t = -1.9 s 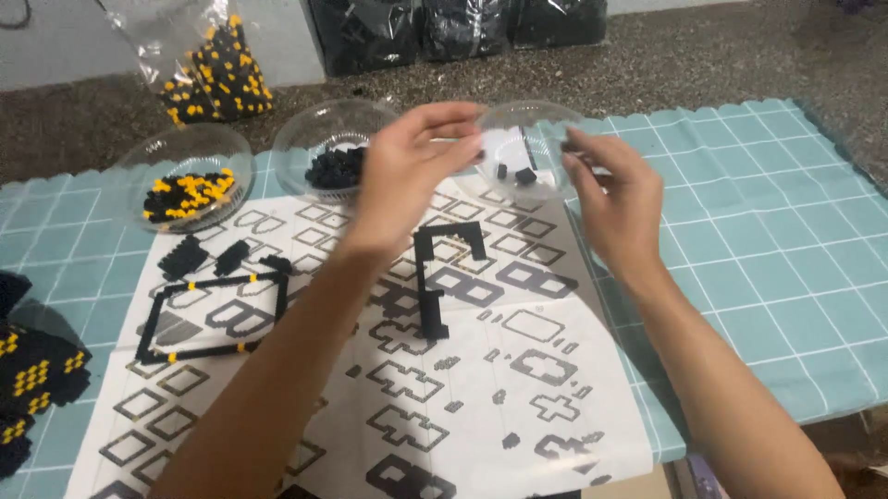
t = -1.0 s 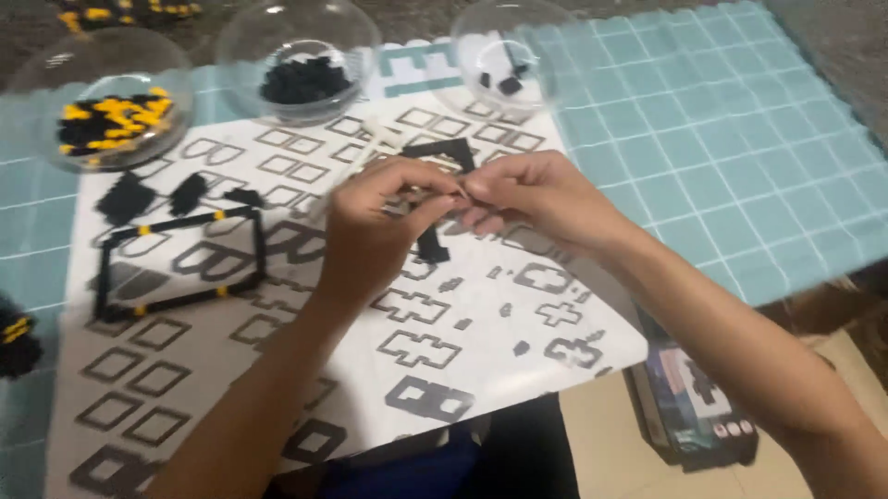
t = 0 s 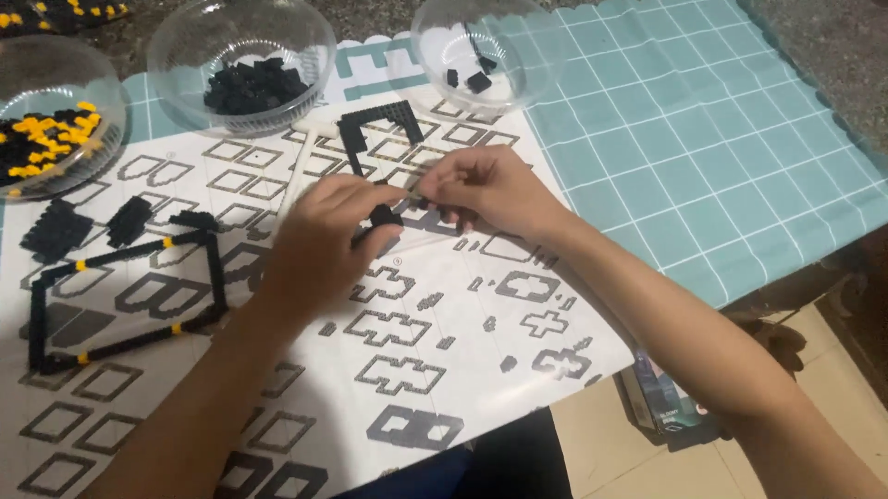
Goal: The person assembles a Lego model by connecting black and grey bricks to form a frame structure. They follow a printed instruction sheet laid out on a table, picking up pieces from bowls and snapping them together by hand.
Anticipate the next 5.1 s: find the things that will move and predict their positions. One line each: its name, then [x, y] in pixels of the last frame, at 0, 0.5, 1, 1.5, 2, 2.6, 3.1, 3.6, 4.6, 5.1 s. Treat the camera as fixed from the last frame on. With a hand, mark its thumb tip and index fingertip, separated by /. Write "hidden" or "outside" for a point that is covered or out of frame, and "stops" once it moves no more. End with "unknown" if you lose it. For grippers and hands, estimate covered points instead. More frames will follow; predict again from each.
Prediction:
black C-shaped brick frame: [364, 159] [366, 158] [366, 157] [365, 159] [350, 159] [342, 158] [339, 159] [341, 161] [358, 171] [369, 170]
small white mallet: [298, 164] [298, 164] [298, 164] [298, 164] [298, 164] [298, 164] [298, 164] [298, 164] [292, 171] [388, 223]
small black brick: [420, 202] [423, 207] [422, 209] [417, 209] [408, 214] [395, 213] [396, 213] [390, 215] [412, 222] [413, 219]
left hand: [394, 229]/[400, 198] [387, 228]/[396, 194] [371, 210]/[382, 185] [375, 214]/[384, 190] [377, 213]/[385, 197] [379, 215]/[384, 196] [376, 212]/[382, 194] [375, 213]/[389, 202] [285, 215]/[267, 199] [335, 343]/[359, 302]
right hand: [431, 193]/[420, 196] [424, 212]/[416, 204] [430, 208]/[418, 204] [426, 211]/[413, 210] [425, 216]/[416, 207] [418, 220]/[417, 207] [422, 218]/[416, 208] [424, 221]/[424, 221] [420, 232]/[420, 208] [425, 223]/[432, 204]

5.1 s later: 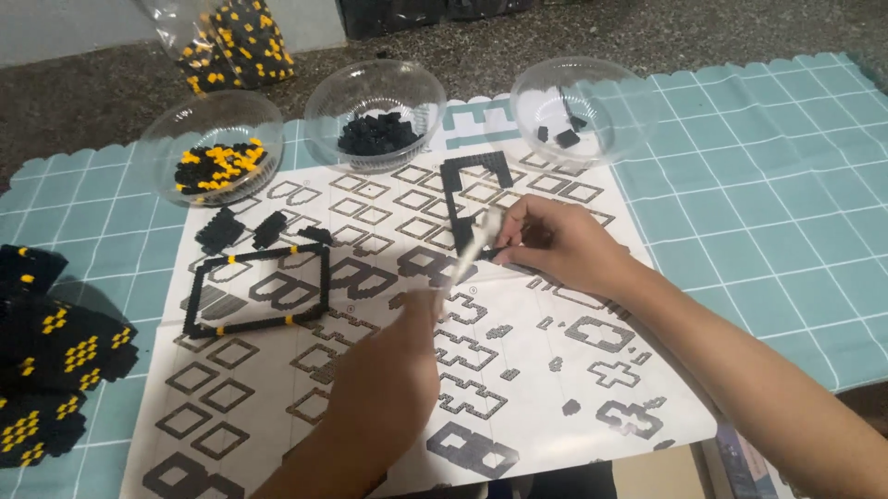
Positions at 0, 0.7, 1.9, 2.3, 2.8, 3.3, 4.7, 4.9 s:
black C-shaped brick frame: [458, 208] [463, 214] [462, 212] [464, 210] [463, 188] [449, 199] [430, 216] [430, 216]
small white mallet: [468, 255] [465, 269] [391, 229] [387, 233] [382, 238] hidden hidden hidden
small black brick: [490, 255] hidden [494, 257] [494, 257] [481, 260] [468, 272] [461, 263] [461, 263]
left hand: [407, 354]/[433, 322] [429, 340]/[429, 328] [370, 275]/[362, 283] [465, 204]/[435, 186] [441, 207]/[438, 180] [436, 213]/[434, 191] [376, 153]/[324, 123] [374, 153]/[324, 125]
right hand: [501, 259]/[510, 243] [508, 258]/[509, 245] [512, 243]/[500, 220] [523, 216]/[518, 206] [514, 212]/[512, 204] [515, 213]/[514, 203] [387, 119]/[380, 128] [393, 113]/[382, 122]

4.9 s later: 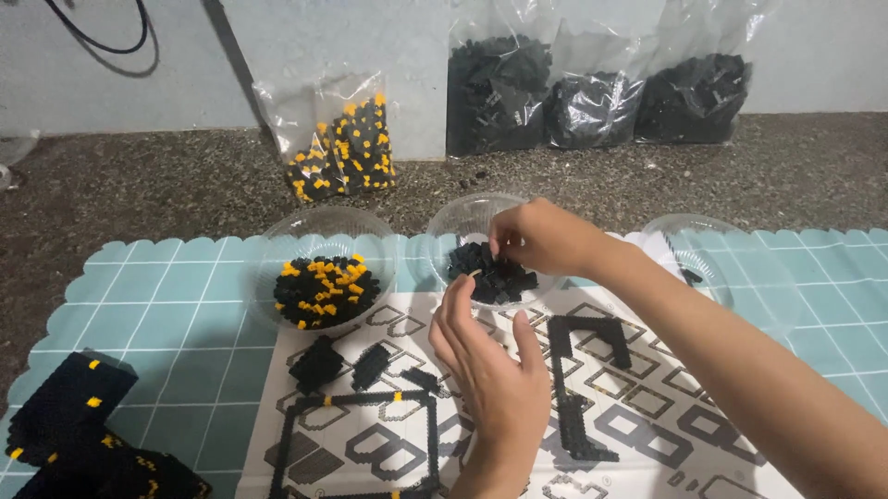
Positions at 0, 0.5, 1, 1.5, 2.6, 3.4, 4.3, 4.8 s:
black C-shaped brick frame: [563, 385] [563, 385] [563, 385] [563, 385] [563, 385] [588, 396] stops
small black brick: [608, 456] [608, 456] [608, 456] [608, 456] hidden [627, 473] [624, 465] [625, 465]
tiny black brick: hidden [498, 248] [494, 297] [536, 267] hidden [642, 394] [644, 404] [637, 409]
left hand: [517, 316]/[469, 281] [517, 317]/[471, 283] [505, 314]/[484, 297] [510, 310]/[506, 291] [672, 431]/[675, 396] [622, 457]/[608, 405] [604, 492]/[609, 414] [598, 471]/[601, 405]
right hand: [508, 248]/[496, 256] [506, 250]/[495, 248] [511, 310]/[496, 308] [552, 270]/[531, 263] [653, 408]/[625, 354] [658, 399]/[630, 385] [655, 409]/[642, 402] [646, 416]/[632, 411]

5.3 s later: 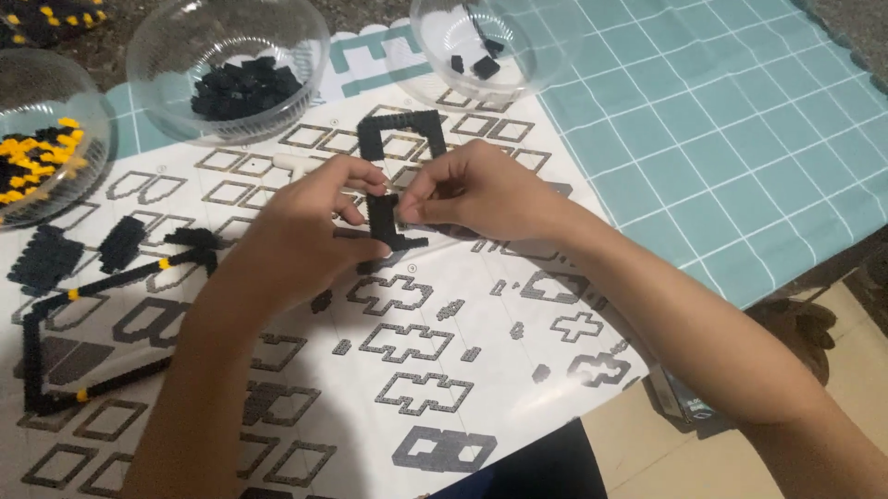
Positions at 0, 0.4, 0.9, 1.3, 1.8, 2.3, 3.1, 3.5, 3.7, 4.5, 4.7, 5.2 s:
black C-shaped brick frame: [379, 187] [380, 188] [381, 187] [379, 184] [371, 176] [376, 159] [381, 156] [378, 156] [378, 155] [381, 146] [380, 145] [386, 185]
tiny black brick: [404, 218] [406, 222] [404, 222] [404, 220] [416, 202] [427, 196] [423, 198] [427, 205] [428, 204] [427, 212] stops
left hand: [389, 257]/[384, 192] [389, 255]/[383, 194] [388, 258]/[384, 195] [386, 260]/[384, 191] [388, 263]/[386, 192] [397, 250]/[401, 193] [399, 250]/[403, 188] [396, 256]/[400, 183] [393, 256]/[399, 182] [401, 259]/[388, 214] [400, 256]/[386, 216] [407, 274]/[399, 220]
right hand: [406, 217]/[401, 220] [410, 220]/[406, 224] [409, 230]/[403, 219] [409, 228]/[401, 215] [432, 210]/[416, 190] [435, 204]/[419, 184] [435, 208]/[422, 186] [437, 212]/[422, 188] [439, 215]/[422, 192] [442, 219]/[426, 200] stops

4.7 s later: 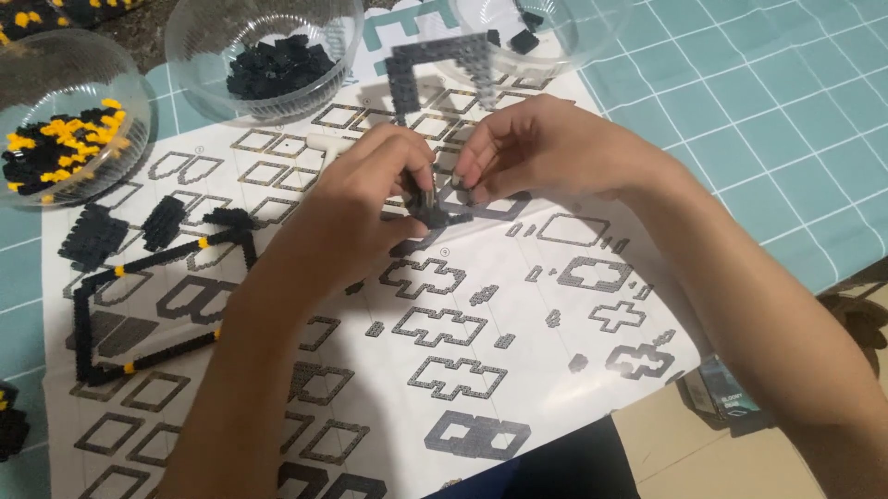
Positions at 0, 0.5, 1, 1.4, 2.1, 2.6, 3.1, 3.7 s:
black C-shaped brick frame: [412, 125] [423, 165] [423, 142] [433, 130] stops
left hand: [433, 238]/[422, 195] [441, 256]/[434, 201] [447, 202]/[425, 102] [455, 199]/[388, 77] [460, 219]/[402, 84] [457, 219]/[406, 105] [455, 216]/[409, 106] [454, 216]/[408, 113]

